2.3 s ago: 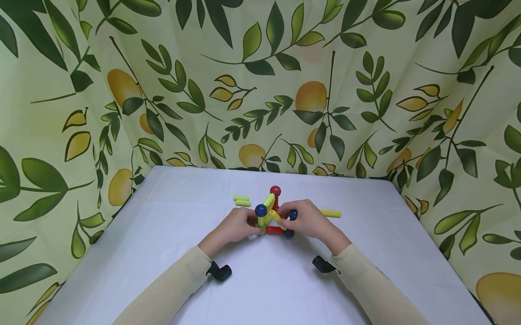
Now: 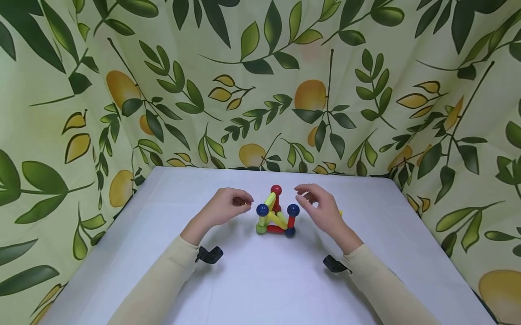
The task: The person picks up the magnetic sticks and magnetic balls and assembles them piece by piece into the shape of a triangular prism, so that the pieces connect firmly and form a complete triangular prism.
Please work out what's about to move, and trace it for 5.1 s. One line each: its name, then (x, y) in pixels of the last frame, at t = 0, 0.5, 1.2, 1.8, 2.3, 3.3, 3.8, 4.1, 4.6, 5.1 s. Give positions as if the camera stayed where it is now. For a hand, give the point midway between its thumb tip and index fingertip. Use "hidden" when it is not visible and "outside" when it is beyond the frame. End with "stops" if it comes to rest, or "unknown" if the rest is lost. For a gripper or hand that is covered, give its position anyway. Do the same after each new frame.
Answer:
short lime-green magnetic stick: (243, 203) (243, 203) (246, 204) (245, 207) (250, 192) (281, 206) (281, 209) (281, 209) (281, 210) (277, 207)
left hand: (254, 207) (245, 199) (247, 205) (247, 209) (254, 197) (285, 211) (284, 213) (284, 214) (283, 214) (273, 191)
right hand: (298, 195) (300, 220) (296, 229) stops

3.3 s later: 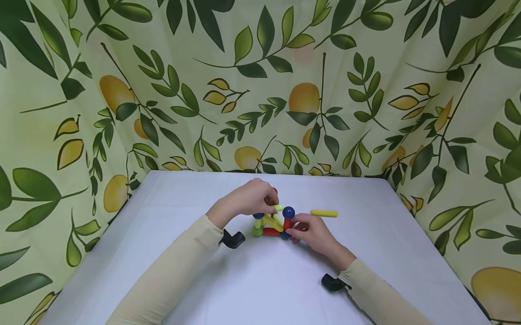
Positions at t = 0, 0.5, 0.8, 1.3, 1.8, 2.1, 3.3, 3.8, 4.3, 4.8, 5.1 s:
left hand: (280, 213) (279, 215) (279, 215) (279, 216) (268, 193) (256, 221) (261, 221) (262, 217) (262, 220) (274, 246) (272, 243)
right hand: (289, 231) (288, 229) (288, 229) (288, 230) (288, 231) (288, 233) (286, 237) (280, 240) (286, 236) (296, 224) (296, 226)

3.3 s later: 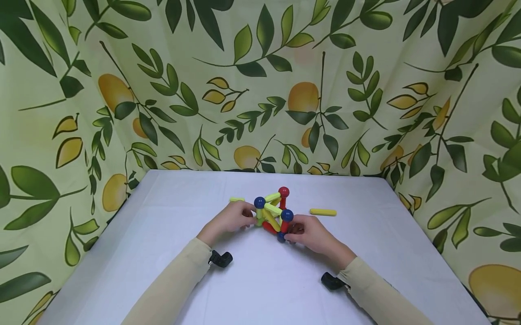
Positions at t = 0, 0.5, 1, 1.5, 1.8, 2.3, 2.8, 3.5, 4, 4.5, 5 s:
left hand: (261, 221) (261, 216) (262, 219) (273, 245) (271, 242) (264, 233) (266, 228) stops
right hand: (286, 235) (280, 239) (286, 235) (295, 223) (295, 225) (293, 229) (291, 229) (291, 230) (324, 206) (326, 212) (324, 215)

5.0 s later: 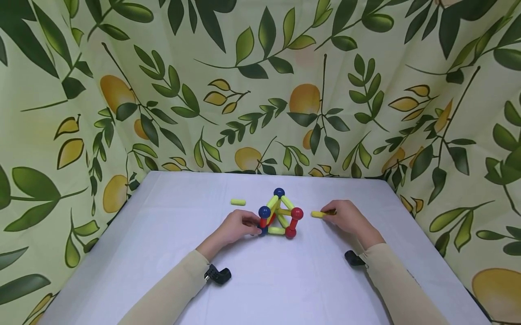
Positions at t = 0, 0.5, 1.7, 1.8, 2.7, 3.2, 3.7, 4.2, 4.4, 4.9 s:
long yellow magnetic stick: (322, 214) (320, 206) (301, 195) (299, 197) (285, 202) (279, 213) (278, 217) (278, 220) stops
right hand: (326, 218) (324, 208) (304, 196) (301, 196) (286, 201) (280, 214) (279, 221) stops

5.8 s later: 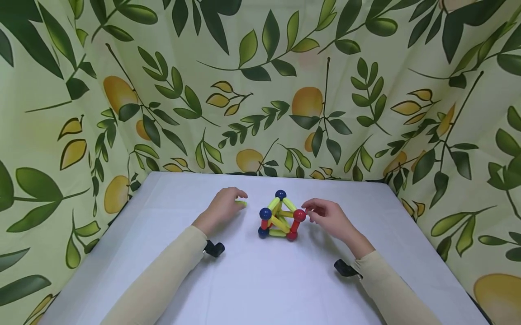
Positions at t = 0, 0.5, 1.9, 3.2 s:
short lime-green magnetic stick: (241, 204) (240, 205) (275, 201) (283, 215)
left hand: (246, 203) (241, 206) (276, 204) (285, 219)
right hand: (308, 212) (297, 234) (293, 234) (292, 236)

